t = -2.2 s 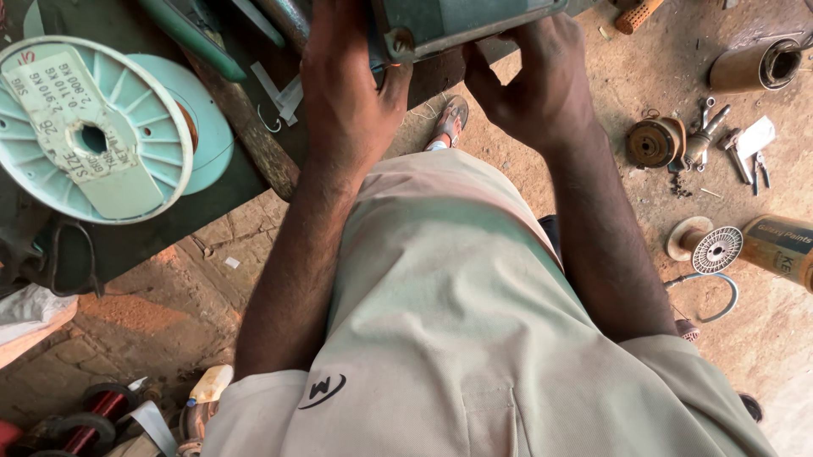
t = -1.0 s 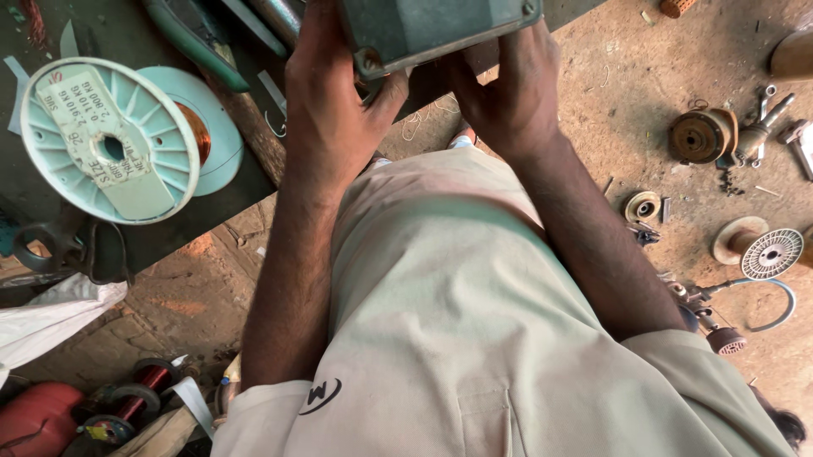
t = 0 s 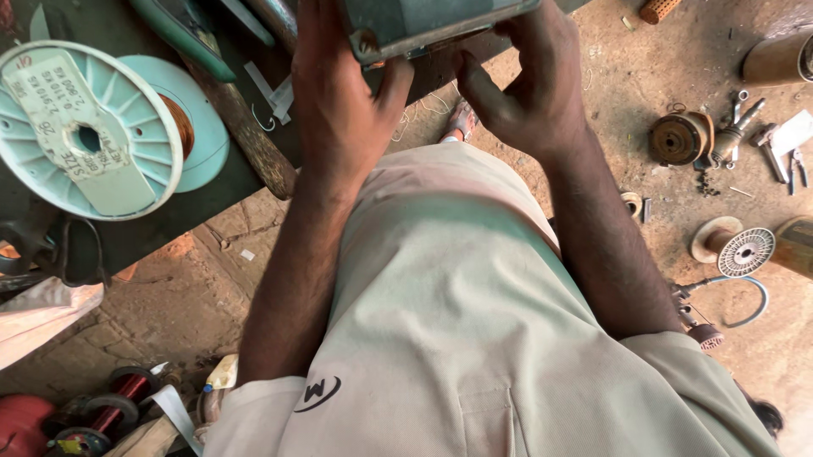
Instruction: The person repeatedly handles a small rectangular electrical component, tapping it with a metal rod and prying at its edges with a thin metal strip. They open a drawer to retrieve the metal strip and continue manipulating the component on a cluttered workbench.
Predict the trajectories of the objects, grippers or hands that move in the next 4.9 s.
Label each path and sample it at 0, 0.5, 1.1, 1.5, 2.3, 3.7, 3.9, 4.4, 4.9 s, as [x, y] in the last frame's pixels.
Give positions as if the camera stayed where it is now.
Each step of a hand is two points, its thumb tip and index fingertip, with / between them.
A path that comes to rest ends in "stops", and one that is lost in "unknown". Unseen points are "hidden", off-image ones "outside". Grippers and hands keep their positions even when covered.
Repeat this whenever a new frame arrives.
blue motor with dark Kirloskar cover: [438, 19] [424, 30] [435, 24] [442, 23] [442, 23] outside [413, 6] [407, 29] [395, 46]
left hand: [397, 53]/outside [403, 41]/[374, 10] [404, 37]/outside [374, 88]/[339, 62] [378, 116]/[317, 77] [338, 74]/[238, 22] [534, 84]/[404, 100] [506, 4]/outside [498, 38]/[454, 37]
right hand: [469, 52]/[482, 12] [471, 32]/[481, 14] [461, 22]/[482, 7] [506, 59]/outside outside outside outside outside outside

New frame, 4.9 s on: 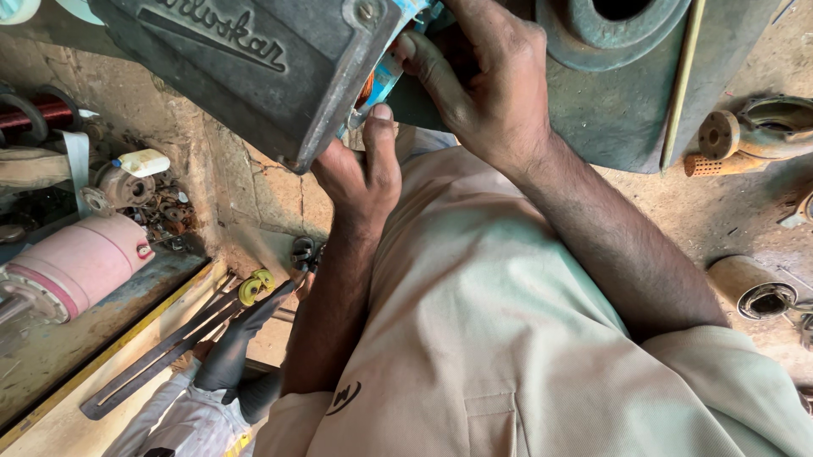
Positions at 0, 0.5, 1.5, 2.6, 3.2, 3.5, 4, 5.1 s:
blue motor with dark Kirloskar cover: [267, 53] [262, 55] [251, 59] [244, 56] [246, 37] [276, 7] outside outside
left hand: [378, 110]/[341, 81] [376, 101]/[319, 76] [372, 126]/[346, 95] [375, 115]/[330, 85] [361, 121]/[291, 59] [343, 118]/[338, 87] [368, 79]/outside outside
right hand: [408, 46]/outside [414, 49]/outside [430, 55]/outside [428, 59]/outside [431, 75]/outside [433, 96]/[448, 1] [451, 65]/outside [45, 198]/[18, 142]

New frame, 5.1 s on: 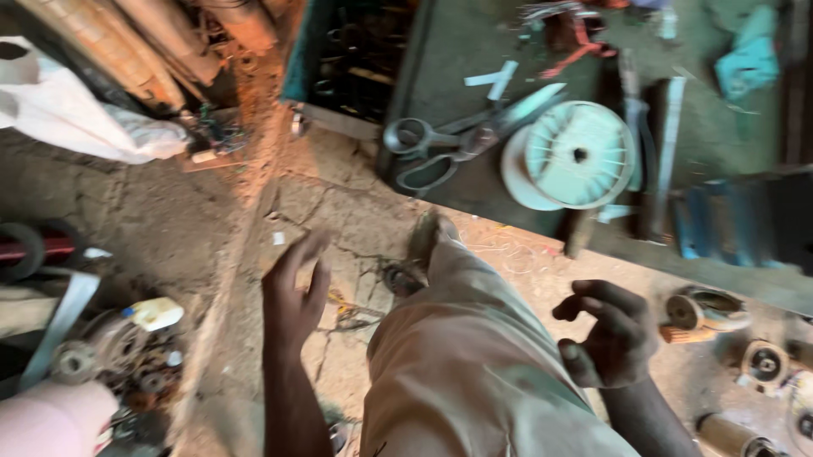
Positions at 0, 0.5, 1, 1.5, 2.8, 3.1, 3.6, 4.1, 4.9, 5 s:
metal tool drawer: [349, 63] [349, 63] [349, 63] [367, 56] [326, 93] [328, 100] [335, 119] [299, 47] stops
left hand: [325, 260]/[320, 228] [258, 114]/[263, 101] [294, 58]/[304, 58] [327, 88]/[340, 112] [273, 106]/[287, 111] [271, 110]/[285, 114] [261, 114]/[266, 127] [203, 17]/[204, 15] [200, 51]/[203, 48] [203, 47]/[206, 45]
right hand: [565, 341]/[594, 295] [493, 206]/[521, 159] [351, 144]/[410, 127] [217, 178]/[271, 189] unknown

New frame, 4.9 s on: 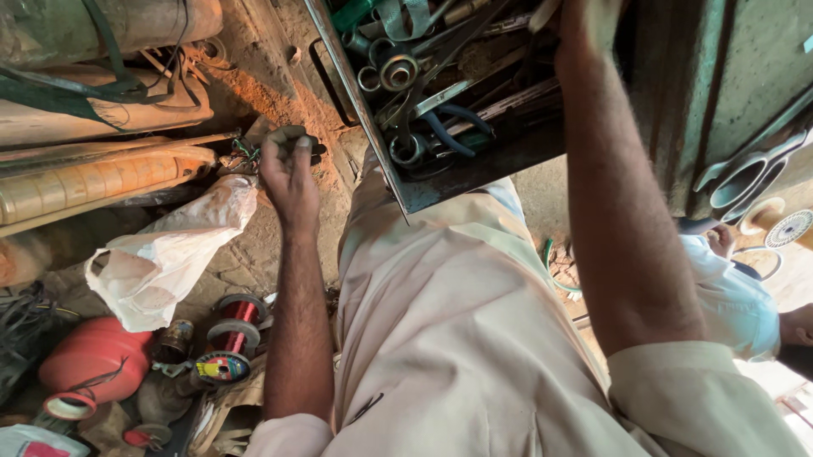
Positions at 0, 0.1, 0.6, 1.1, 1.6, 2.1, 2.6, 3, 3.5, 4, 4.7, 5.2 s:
metal tool drawer: [451, 76] [451, 76] [451, 76] [451, 76] [436, 47] [400, 29] [432, 7] outside hidden hidden hidden hidden
thin flat brown strip: [544, 15] [542, 26] [492, 82] [429, 88] [652, 55] [709, 177] [711, 225] outside outside outside outside outside
left hand: [304, 142]/[301, 134] [309, 139]/[306, 131] [348, 114]/[350, 99] [397, 54]/[409, 37] [322, 77]/[326, 80] [370, 87]/[372, 92] [443, 49]/[436, 53] [755, 171]/[737, 140] outside outside outside outside
right hand: outside outside [497, 111]/[483, 117] [475, 156]/[474, 130] [604, 174]/[607, 146] [651, 242]/[656, 220] [670, 273]/[679, 257] [787, 259]/outside outside outside outside outside

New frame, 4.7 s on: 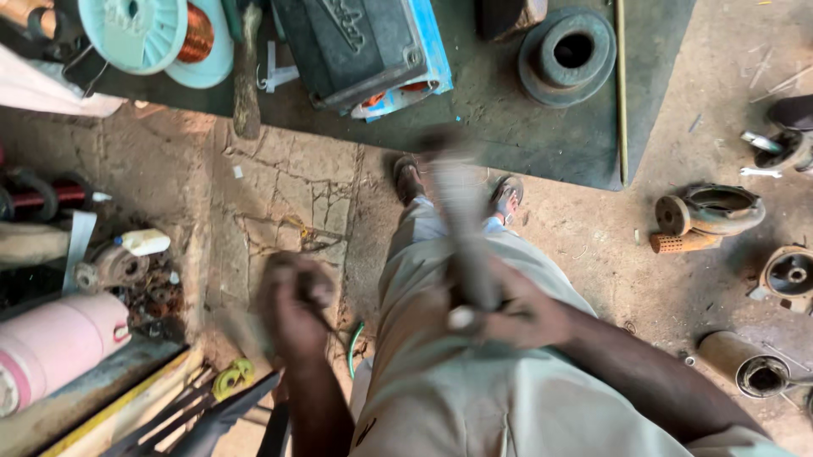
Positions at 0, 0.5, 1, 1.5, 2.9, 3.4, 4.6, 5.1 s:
thin flat brown strip: [324, 320] [381, 213] [439, 190] [466, 134] [450, 138] [457, 131] [415, 188] [426, 191]
thick hollow metal rod: [460, 228] [603, 199] [595, 194] [601, 180] [600, 174] [599, 174] [592, 188] [585, 190]
left hand: [282, 271]/[300, 265] [392, 255]/[397, 260] [452, 217]/[454, 206] [458, 177]/[456, 143] [468, 154]/[459, 126] [474, 137]/[460, 106] [431, 231]/[417, 220] [431, 220]/[446, 229]
right hand: [453, 321]/[444, 294] [523, 276]/[538, 266] [523, 275]/[536, 265] [536, 266]/[549, 256] [539, 258]/[551, 247] [538, 259]/[550, 247] [549, 265]/[559, 254] [547, 265]/[554, 252]

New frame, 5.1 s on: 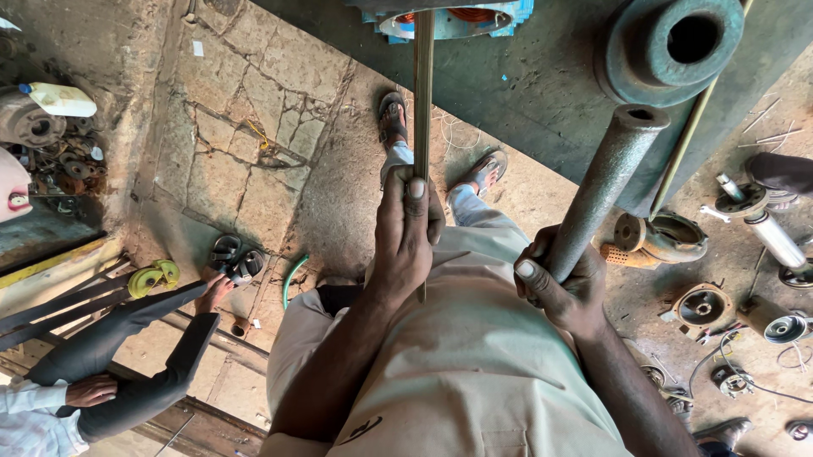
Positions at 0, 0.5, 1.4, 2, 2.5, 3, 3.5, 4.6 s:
thin flat brown strip: [423, 146] [425, 143] [422, 152] [418, 154] [422, 154] [418, 151] [420, 151] [409, 162]
thick hollow metal rod: [597, 201] [589, 193] [567, 184] [489, 130] [482, 141] [498, 156] [467, 132] [456, 168]
left hand: [419, 183]/[431, 197] [427, 189]/[444, 190] [418, 185]/[442, 207] [420, 180]/[436, 216] [417, 188]/[438, 209] [413, 183]/[438, 202] [414, 179]/[439, 198] [393, 214]/[409, 233]
right hand: [524, 265]/[535, 253] [523, 258]/[533, 244] [511, 241]/[529, 227] [500, 196]/[519, 178] [495, 198]/[511, 187] [495, 209]/[515, 205] [498, 191]/[504, 176] [467, 214]/[481, 195]

